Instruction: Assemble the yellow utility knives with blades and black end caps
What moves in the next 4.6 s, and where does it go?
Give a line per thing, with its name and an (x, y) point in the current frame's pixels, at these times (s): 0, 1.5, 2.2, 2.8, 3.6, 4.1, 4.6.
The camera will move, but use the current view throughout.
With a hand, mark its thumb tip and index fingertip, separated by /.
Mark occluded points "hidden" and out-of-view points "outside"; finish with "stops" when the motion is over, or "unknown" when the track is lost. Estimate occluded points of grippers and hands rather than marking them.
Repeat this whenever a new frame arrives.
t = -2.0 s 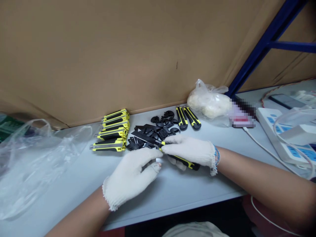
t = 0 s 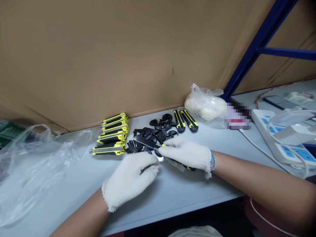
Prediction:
yellow and black utility knife with end cap: (177, 160) (170, 152) (169, 155) (169, 155) (171, 151) (167, 142) (163, 147)
left hand: (155, 167)/(156, 173) (147, 154)/(154, 147) (149, 158)/(155, 150) (150, 158)/(155, 153) (151, 157)/(155, 154) (149, 158)/(154, 156) (143, 145)/(144, 136)
right hand: (158, 150)/(170, 159) (160, 149)/(162, 151) (170, 161)/(163, 158) (175, 162)/(165, 156) (176, 161)/(165, 152) (173, 154)/(159, 136) (172, 169)/(155, 146)

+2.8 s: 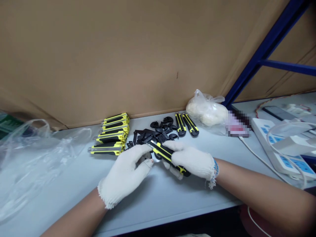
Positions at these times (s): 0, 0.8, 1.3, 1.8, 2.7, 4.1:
yellow and black utility knife with end cap: (169, 159) (171, 155) (168, 145) (163, 149) (162, 162) (165, 168)
left hand: (150, 160)/(154, 156) (151, 160)/(154, 156) (148, 160)/(153, 158) (144, 146)/(144, 137) (151, 165)/(155, 166) (155, 169)/(159, 169)
right hand: (175, 166)/(165, 159) (176, 165)/(165, 155) (173, 157)/(159, 138) (172, 173)/(155, 149) (162, 167)/(165, 170) (157, 163)/(154, 165)

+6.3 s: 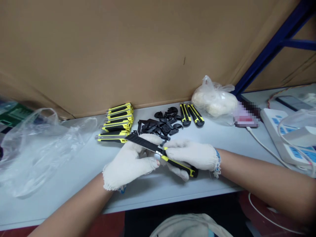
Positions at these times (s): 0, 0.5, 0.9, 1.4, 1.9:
yellow and black utility knife with end cap: (177, 163) (177, 163) (175, 160) (174, 164) (170, 154)
left hand: (161, 163)/(158, 145) (164, 162)/(165, 148) (162, 157)/(160, 145) (160, 152)/(158, 146) (156, 150)/(155, 144)
right hand: (163, 153)/(165, 163) (159, 155)/(166, 166) (166, 162)/(166, 162) (168, 168)/(163, 163) (165, 158)/(163, 158)

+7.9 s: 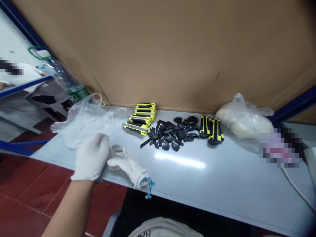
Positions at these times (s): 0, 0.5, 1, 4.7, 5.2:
left hand: (108, 138)/(108, 142) (144, 188)/(127, 192) (136, 169)/(135, 179) (231, 174)/(228, 184) (251, 192)/(249, 190)

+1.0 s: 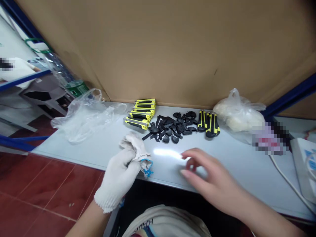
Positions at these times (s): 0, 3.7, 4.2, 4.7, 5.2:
left hand: (137, 160)/(137, 168) (223, 158)/(220, 165) (239, 173)/(238, 172) (167, 156)/(173, 140) (130, 124)/(133, 120)

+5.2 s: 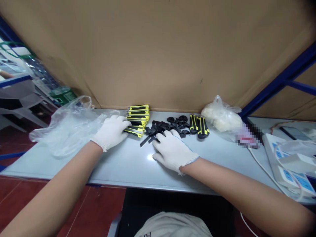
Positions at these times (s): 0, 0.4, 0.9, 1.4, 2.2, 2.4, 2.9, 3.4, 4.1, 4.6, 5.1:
yellow and black utility knife body: (131, 130) (142, 117) (148, 113) (151, 117) (150, 118) (151, 118) (152, 119) (154, 120) (159, 128) (165, 131) (166, 123)
black snap-off blade: hidden hidden hidden hidden (170, 134) (171, 135) (185, 120) (181, 126) (178, 130) (174, 132) hidden
left hand: (126, 132)/(129, 127) (138, 120)/(144, 112) (147, 119)/(149, 110) (146, 121)/(150, 115) (148, 121)/(151, 116) (148, 122)/(151, 117) (149, 122)/(152, 117) (151, 124)/(154, 119) (157, 131)/(159, 126) (163, 135)/(165, 131) (165, 122)/(161, 131)
right hand: (154, 154)/(159, 149) (167, 141)/(170, 142) (173, 139)/(176, 141) (177, 139)/(178, 141) (180, 134)/(179, 140) (179, 134)/(176, 140) (183, 125)/(183, 123) (182, 129)/(178, 116) (186, 130)/(177, 129) (180, 131)/(174, 130) (180, 128)/(173, 125)

